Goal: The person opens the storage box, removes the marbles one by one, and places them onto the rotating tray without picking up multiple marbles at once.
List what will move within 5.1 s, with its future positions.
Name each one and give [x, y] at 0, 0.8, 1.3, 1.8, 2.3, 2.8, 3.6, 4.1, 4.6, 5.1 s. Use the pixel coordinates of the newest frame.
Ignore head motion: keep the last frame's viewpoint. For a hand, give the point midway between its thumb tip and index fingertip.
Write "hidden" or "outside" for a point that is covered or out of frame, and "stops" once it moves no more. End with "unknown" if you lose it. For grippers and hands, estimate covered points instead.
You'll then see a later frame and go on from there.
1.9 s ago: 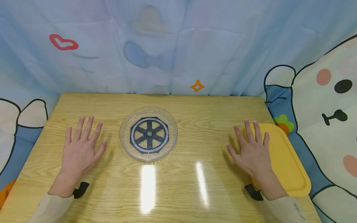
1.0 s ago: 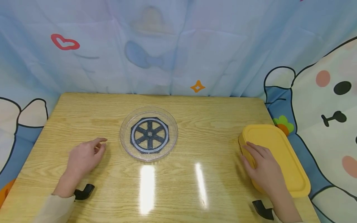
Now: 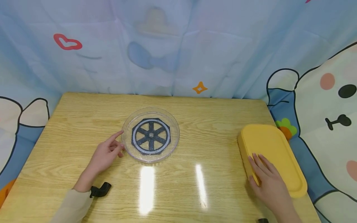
yellow storage box: [268, 163] [249, 145] [233, 133] [226, 130] stops
yellow box lid: [273, 160] [252, 141] [235, 129] [227, 127] [226, 126] [231, 122] [264, 120] [268, 133] [261, 139] [261, 139]
left hand: [135, 137] [143, 136] [145, 134] stops
right hand: [256, 165] [234, 149] [221, 138] [215, 132] [213, 130] [224, 122] [296, 115] [302, 135] [294, 140] [280, 123]

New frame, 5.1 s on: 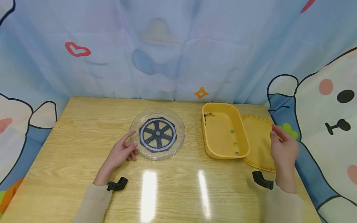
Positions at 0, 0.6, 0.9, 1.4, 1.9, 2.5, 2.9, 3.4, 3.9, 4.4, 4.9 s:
yellow-green glass marble: [213, 115] [213, 115] [213, 115] [213, 115] [214, 115] [218, 114] [218, 109] [195, 112] [169, 129] [161, 134] [146, 132]
right hand: [280, 127] [237, 110] [227, 110] [221, 112] [222, 114] [226, 112] [226, 106] [203, 110] [178, 126] [172, 130] [190, 117]

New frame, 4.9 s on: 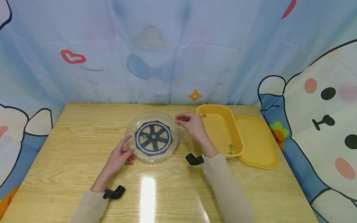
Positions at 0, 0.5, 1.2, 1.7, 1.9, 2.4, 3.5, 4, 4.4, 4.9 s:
clear pale glass marble: [205, 115] [205, 115] [205, 116] [205, 116] [206, 115] [210, 113] [161, 126] [157, 130] [138, 150] [138, 150]
right hand: [185, 119] [215, 106] [214, 116] [214, 116] [215, 116] [219, 111] [172, 126] [170, 129] [182, 119] [211, 108]

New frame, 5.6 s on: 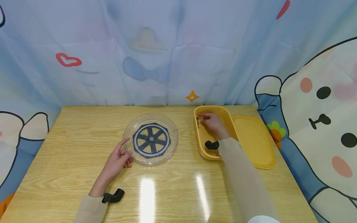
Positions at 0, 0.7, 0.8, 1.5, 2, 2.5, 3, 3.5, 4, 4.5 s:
amber glass marble: [200, 117] [202, 117] [203, 117] [206, 111] [190, 116] [161, 132] [159, 137] [145, 158] stops
right hand: [209, 117] [211, 118] [212, 117] [214, 109] [198, 114] [173, 130] [170, 134] [189, 118] [215, 105] [210, 115]

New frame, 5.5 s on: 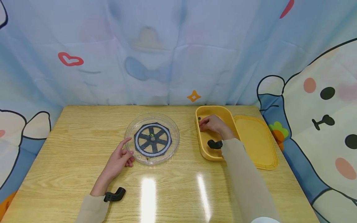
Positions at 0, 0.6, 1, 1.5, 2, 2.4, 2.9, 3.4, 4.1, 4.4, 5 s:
blue glass marble: [200, 125] [202, 121] [202, 117] [185, 124] [162, 136] [159, 141] [152, 160] stops
right hand: [208, 127] [211, 120] [210, 116] [194, 124] [173, 136] [170, 139] [182, 129] [207, 109] [207, 121] [208, 122] [209, 118]

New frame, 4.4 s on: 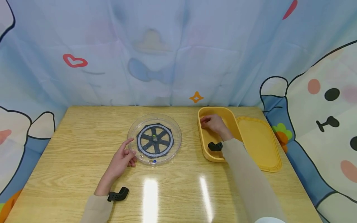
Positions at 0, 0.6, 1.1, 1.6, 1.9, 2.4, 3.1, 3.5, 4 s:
red glass marble: [202, 122] [202, 119] [195, 114] [177, 125] [169, 133] [163, 140] [148, 152] stops
right hand: [210, 123] [212, 119] [204, 114] [186, 125] [179, 133] [174, 139] [188, 126] [207, 112] [216, 115]

